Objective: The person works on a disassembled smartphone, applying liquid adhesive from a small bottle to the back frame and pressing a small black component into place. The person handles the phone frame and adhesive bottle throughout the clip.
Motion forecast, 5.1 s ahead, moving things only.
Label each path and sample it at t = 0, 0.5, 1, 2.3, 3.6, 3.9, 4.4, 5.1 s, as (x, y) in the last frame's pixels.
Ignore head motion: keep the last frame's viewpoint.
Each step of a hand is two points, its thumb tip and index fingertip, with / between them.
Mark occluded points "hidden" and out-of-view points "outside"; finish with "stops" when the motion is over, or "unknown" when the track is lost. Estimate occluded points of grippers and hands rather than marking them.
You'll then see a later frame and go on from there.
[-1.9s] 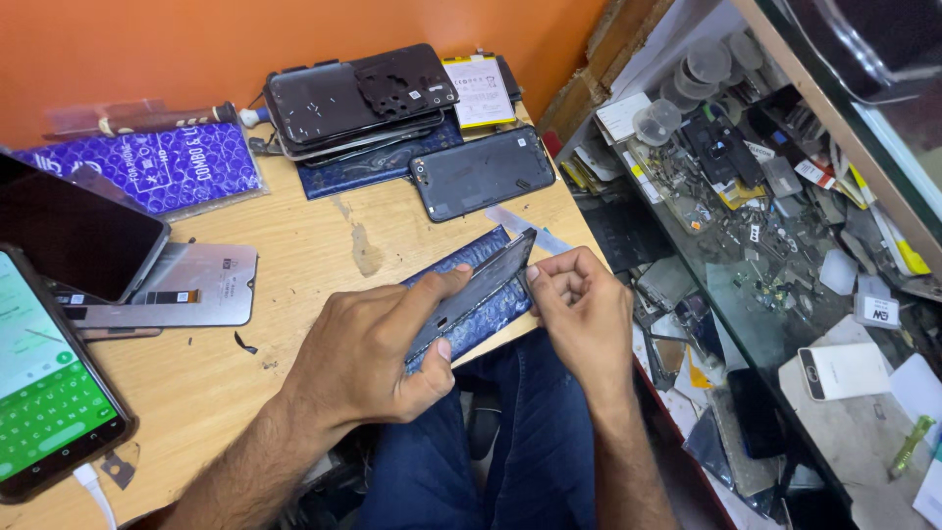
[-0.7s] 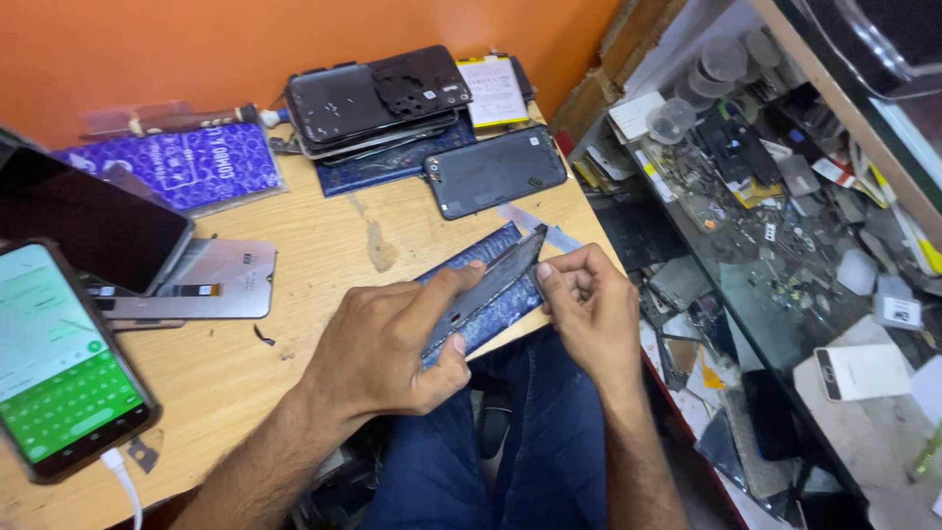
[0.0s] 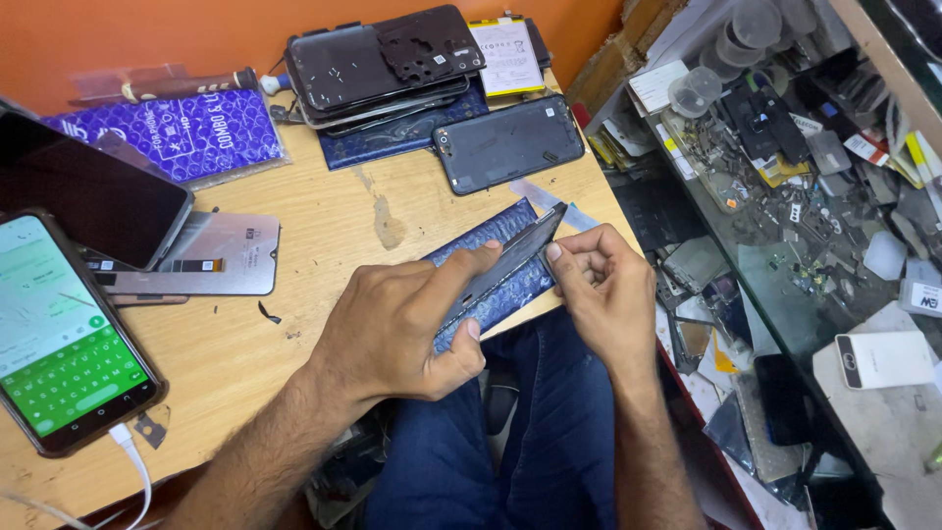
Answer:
right hand: (555, 247)/(562, 252) (552, 251)/(562, 256) (548, 253)/(557, 260) (519, 277)/(529, 283) (506, 283)/(516, 290) (502, 295)/(512, 301) stops

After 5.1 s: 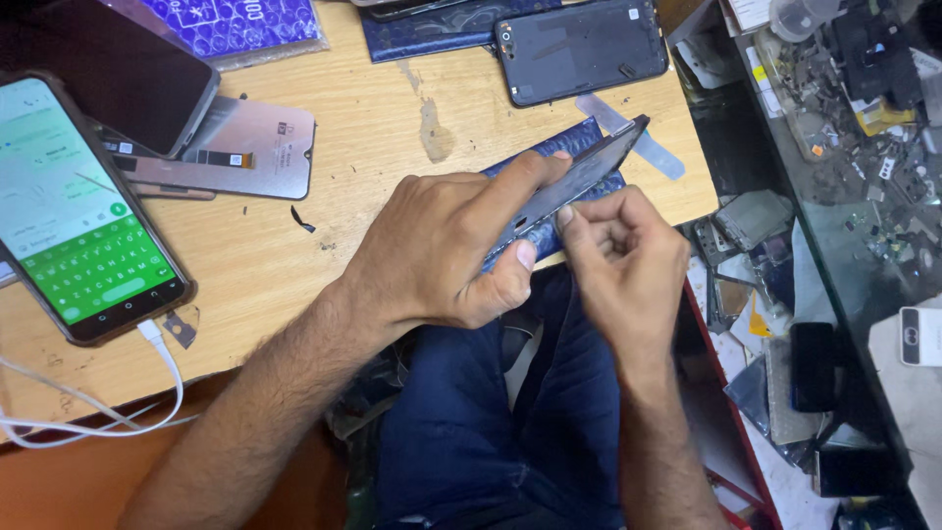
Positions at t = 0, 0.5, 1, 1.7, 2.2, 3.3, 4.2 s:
small flat black piece: hidden hidden hidden hidden hidden (561, 251) (533, 241)
left hand: (521, 247)/(545, 162) (525, 240)/(543, 166) (534, 245)/(546, 168) (536, 248)/(546, 169) (504, 221)/(533, 167) (491, 258)/(521, 176) (505, 296)/(552, 198)
right hand: (549, 218)/(560, 223) (531, 230)/(541, 236) (534, 236)/(546, 239) (516, 245)/(530, 255) (514, 245)/(526, 255) (567, 263)/(578, 223) (530, 253)/(537, 241)

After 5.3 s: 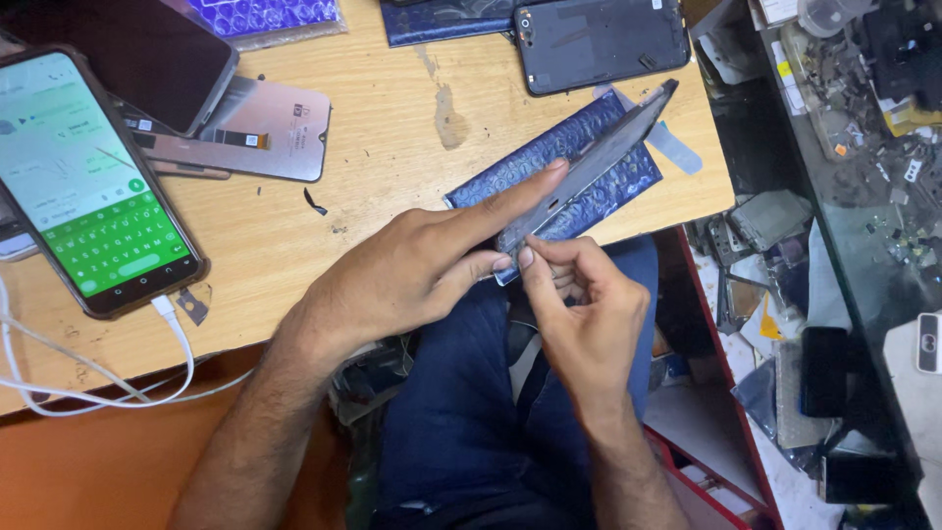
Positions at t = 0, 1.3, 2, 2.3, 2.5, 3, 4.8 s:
black smartphone frame: (589, 166) (589, 165) (588, 165) (587, 166) (587, 164) (580, 174) (566, 171)
small flat black piece: (527, 243) (545, 229) (532, 237) (533, 236) (528, 239) (697, 114) (639, 102)
left hand: (515, 274)/(559, 165) (513, 273)/(558, 166) (515, 272)/(553, 162) (514, 272)/(555, 159) (514, 273)/(554, 165) (496, 264)/(544, 165) (491, 236)/(517, 165)
right hand: (531, 249)/(539, 239) (538, 240)/(544, 231) (541, 243)/(547, 231) (537, 241)/(543, 228) (538, 240)/(543, 229) (716, 112)/(724, 111) (793, 373)/(895, 371)

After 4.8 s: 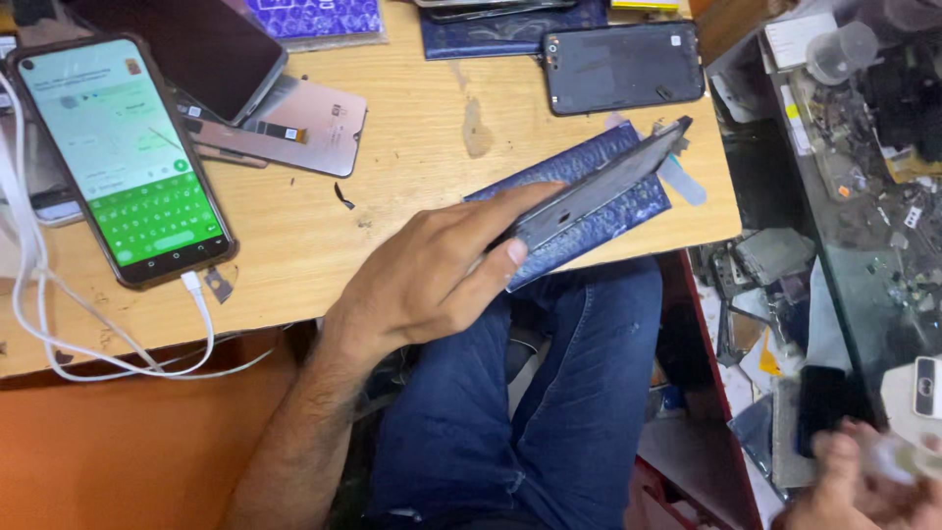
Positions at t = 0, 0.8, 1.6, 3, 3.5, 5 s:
black smartphone frame: (596, 191) (586, 185) (588, 186) (591, 188) (591, 186) (539, 193)
small adhesive bottle with nozzle: (892, 459) (612, 266) (618, 258) (689, 222) (733, 199) (873, 380)
left hand: (519, 248)/(548, 183) (512, 251)/(544, 183) (513, 249)/(544, 185) (512, 249)/(545, 184) (512, 249)/(545, 183) (480, 246)/(472, 206)
right hand: (801, 410)/(904, 416) (635, 268)/(620, 248) (639, 264)/(625, 244) (707, 220)/(706, 204) (744, 203)/(747, 191) (860, 391)/(913, 386)

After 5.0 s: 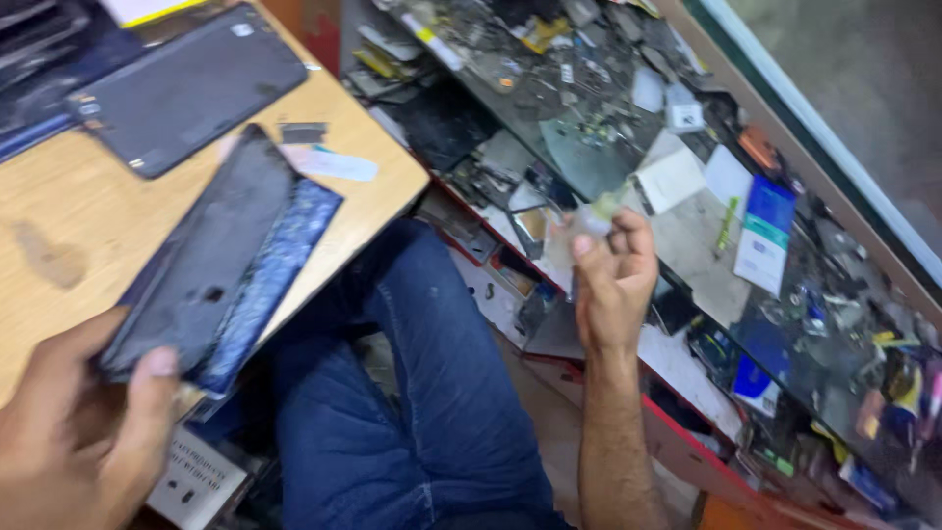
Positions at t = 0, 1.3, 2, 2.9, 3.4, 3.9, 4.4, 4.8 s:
black smartphone frame: (203, 258) (170, 282) (161, 282) (170, 279) (173, 272) (180, 278) stops
small flat black piece: (303, 132) (296, 123) (292, 199) (292, 195) (285, 216) (281, 225) (275, 227) (271, 243)
left hand: (167, 357)/(130, 321) (114, 348)/(86, 351) (135, 354)/(94, 284) (144, 355)/(111, 281) (145, 350)/(114, 282) (141, 354)/(119, 286) (136, 359)/(111, 295) (136, 353)/(119, 293)
right hand: (587, 238)/(616, 210) (306, 131)/(308, 110) (291, 205)/(299, 191) (285, 209)/(300, 209) (283, 211)/(297, 207) (280, 219)/(292, 216) (272, 226)/(287, 221) (276, 238)/(288, 232)

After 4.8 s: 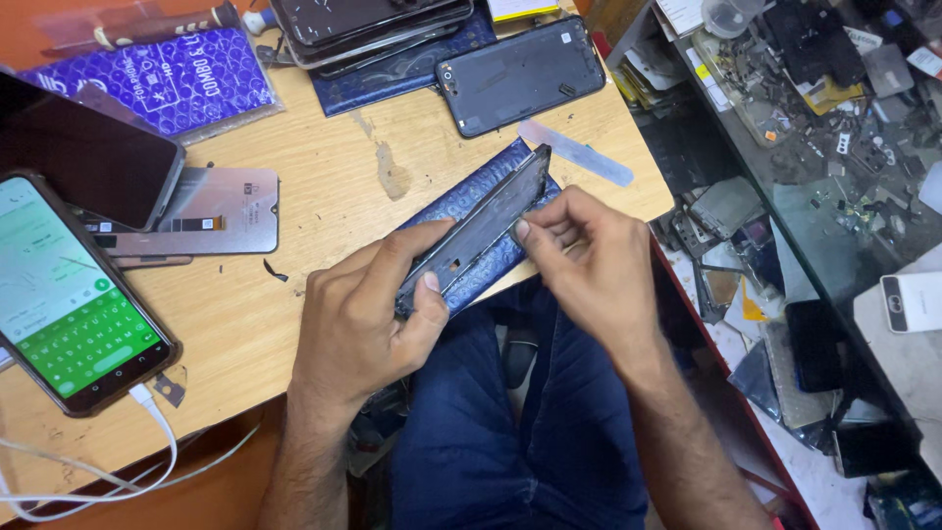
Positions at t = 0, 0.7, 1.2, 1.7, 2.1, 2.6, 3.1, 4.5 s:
small flat black piece: (520, 221) (505, 235) (505, 237) (487, 256) (473, 273) hidden hidden (477, 267)
right hand: (534, 219)/(543, 217) (517, 232)/(528, 234) (502, 244)/(514, 247) (480, 265)/(491, 266) (461, 289)/(472, 290) (451, 308)/(459, 309) (451, 307)/(459, 306) (491, 263)/(501, 264)

